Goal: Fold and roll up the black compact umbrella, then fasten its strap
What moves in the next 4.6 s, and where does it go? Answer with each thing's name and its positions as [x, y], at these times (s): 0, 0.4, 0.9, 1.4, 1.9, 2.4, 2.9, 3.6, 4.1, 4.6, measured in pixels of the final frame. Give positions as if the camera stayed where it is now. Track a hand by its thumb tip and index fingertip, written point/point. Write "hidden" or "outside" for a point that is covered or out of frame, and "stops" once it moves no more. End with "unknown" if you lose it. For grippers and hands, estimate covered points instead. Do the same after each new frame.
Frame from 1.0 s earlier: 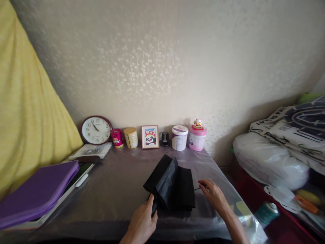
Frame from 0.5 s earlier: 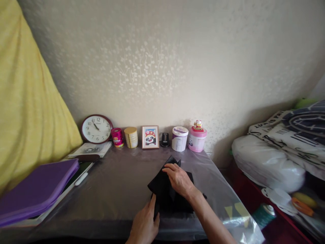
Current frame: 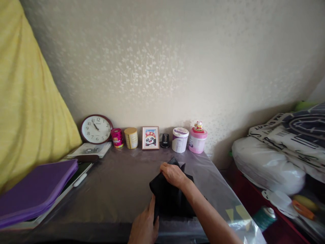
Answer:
left hand: [154, 217]/[154, 193] [156, 218]/[155, 195] [156, 215]/[158, 191] [156, 215]/[156, 189] [158, 216]/[157, 192] [159, 214]/[156, 191] [159, 214]/[155, 191] [159, 213]/[155, 192] [159, 211]/[155, 195] [162, 206]/[166, 191]
right hand: [163, 169]/[161, 171] [157, 169]/[156, 171] [155, 171]/[154, 171] [174, 186]/[171, 188] [158, 188]/[156, 183] [162, 167]/[163, 169] [190, 169]/[191, 166] [168, 174]/[168, 168] [156, 176]/[160, 169] [153, 179]/[150, 179]

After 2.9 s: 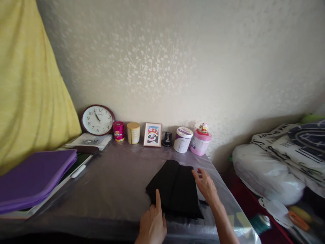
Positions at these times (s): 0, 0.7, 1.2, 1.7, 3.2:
left hand: [160, 215]/[156, 191] [160, 213]/[156, 191] [160, 212]/[156, 195] [164, 207]/[169, 191] [157, 212]/[164, 190]
right hand: [194, 172]/[195, 169] [174, 175]/[172, 169] [158, 175]/[162, 168] [155, 178]/[153, 177] [160, 173]/[158, 176]

